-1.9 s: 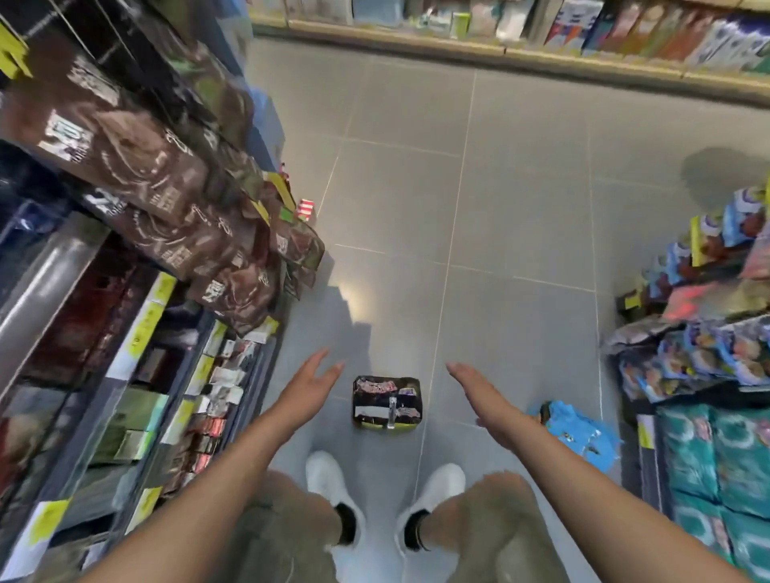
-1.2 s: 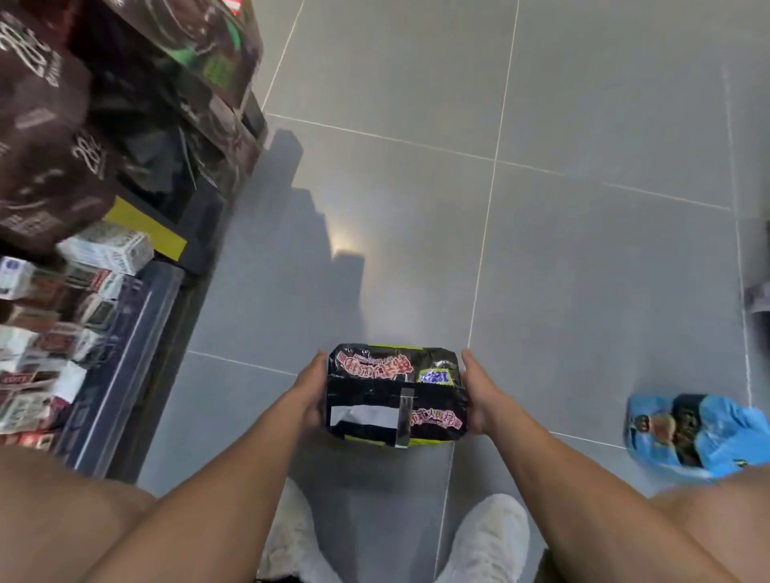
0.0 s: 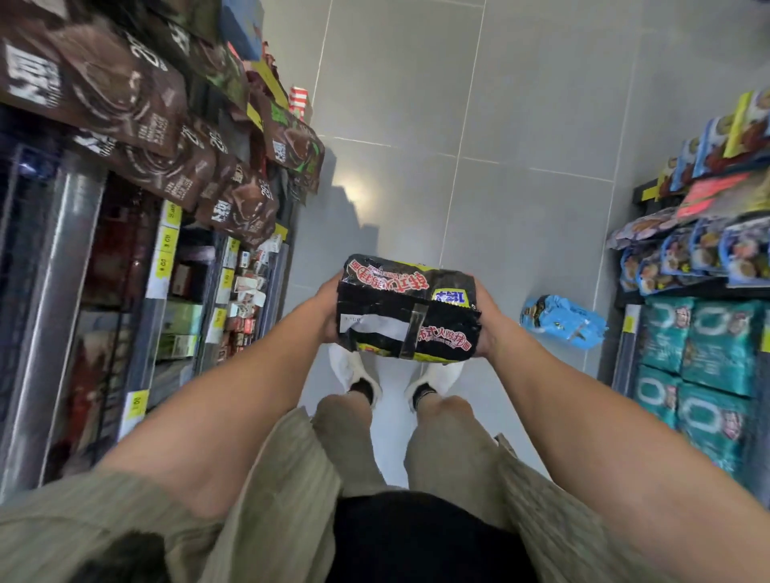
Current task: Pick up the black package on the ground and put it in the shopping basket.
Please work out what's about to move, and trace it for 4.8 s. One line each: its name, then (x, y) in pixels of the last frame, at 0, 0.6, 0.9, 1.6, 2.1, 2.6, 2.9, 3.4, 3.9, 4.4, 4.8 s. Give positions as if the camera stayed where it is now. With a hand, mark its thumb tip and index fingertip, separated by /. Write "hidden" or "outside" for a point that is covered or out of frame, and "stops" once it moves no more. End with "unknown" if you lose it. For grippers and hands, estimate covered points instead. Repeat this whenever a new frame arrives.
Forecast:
black noodle multipack: (408, 309) (537, 334) (581, 363) outside outside outside outside outside outside outside outside
left hand: (371, 270)/(380, 296) (550, 278)/(537, 315) (613, 302)/(602, 318) outside outside outside outside outside outside outside outside
right hand: (450, 277)/(428, 299) (641, 328)/(580, 344) (705, 415)/(638, 395) outside outside outside outside outside outside outside outside

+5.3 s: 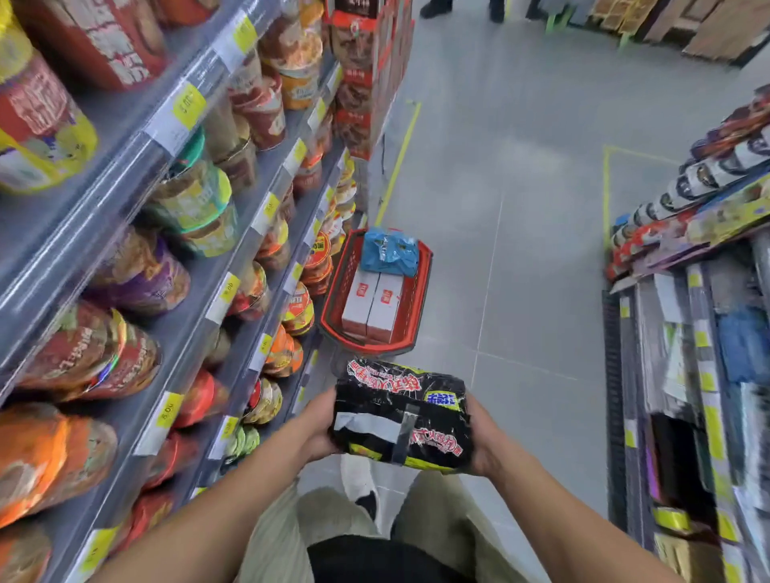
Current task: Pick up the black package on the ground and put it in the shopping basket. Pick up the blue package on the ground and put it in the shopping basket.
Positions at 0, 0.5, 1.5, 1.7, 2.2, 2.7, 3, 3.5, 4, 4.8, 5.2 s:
black noodle multipack: (402, 416) (393, 325) (394, 286) (394, 286) (394, 286) (394, 286) (394, 286) hidden hidden hidden hidden
left hand: (362, 386)/(381, 404) (364, 258)/(387, 272) (361, 224)/(358, 246) (362, 212)/(358, 236) (335, 189)/(342, 215) (296, 305)/(305, 309) (302, 488)/(298, 490) outside outside unknown
right hand: (429, 386)/(408, 407) (438, 261)/(420, 281) (422, 221)/(419, 239) (428, 206)/(426, 229) (414, 166)/(409, 197) (339, 213)/(346, 241) (295, 379)/(291, 377) outside outside unknown

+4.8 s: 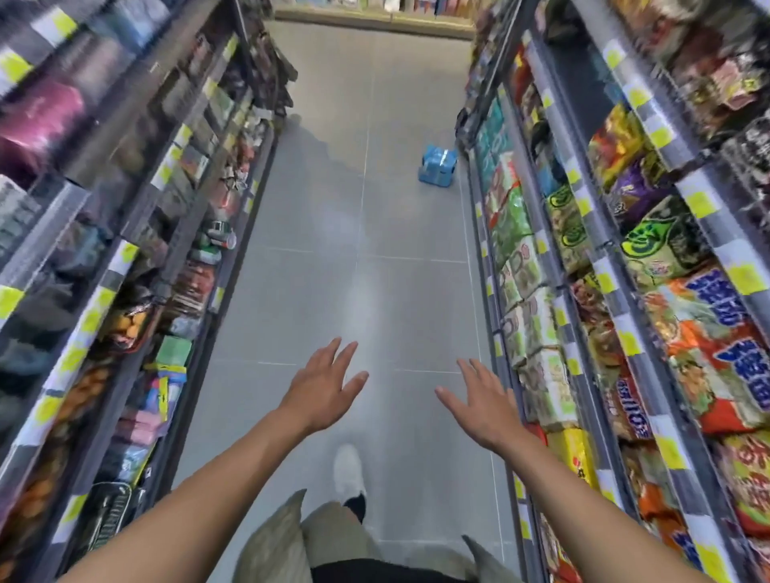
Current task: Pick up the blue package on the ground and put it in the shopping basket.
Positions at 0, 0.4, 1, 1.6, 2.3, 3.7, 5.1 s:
blue noodle multipack: (438, 166) (438, 166) (438, 166) (438, 166) (438, 166) (439, 163) (491, 49)
left hand: (362, 371)/(351, 341) (369, 253)/(362, 235) (369, 126)/(362, 121) (396, 56)/(393, 56) (435, 43)/(432, 49) (428, 143)/(436, 152) (490, 16)/(490, 32)
right hand: (439, 386)/(460, 358) (424, 262)/(444, 248) (424, 127)/(438, 131) (437, 71)/(451, 77) (463, 51)/(474, 65) (458, 155)/(445, 160) (517, 34)/(501, 38)

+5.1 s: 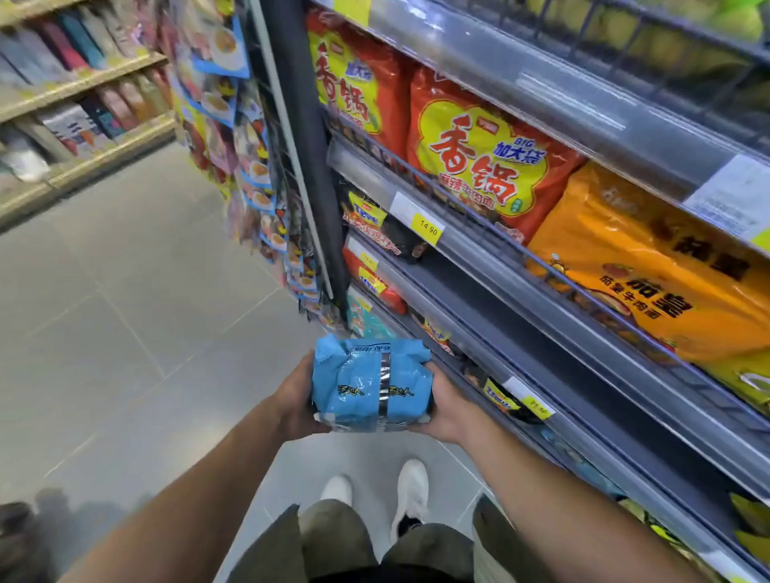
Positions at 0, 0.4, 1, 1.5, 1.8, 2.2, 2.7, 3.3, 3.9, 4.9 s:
blue noodle multipack: (372, 383) (446, 405) outside outside outside outside hidden hidden hidden hidden
left hand: (328, 350)/(353, 374) (434, 354)/(443, 383) outside outside outside unknown
right hand: (412, 355)/(387, 377) (499, 413)/(476, 414) outside outside outside unknown

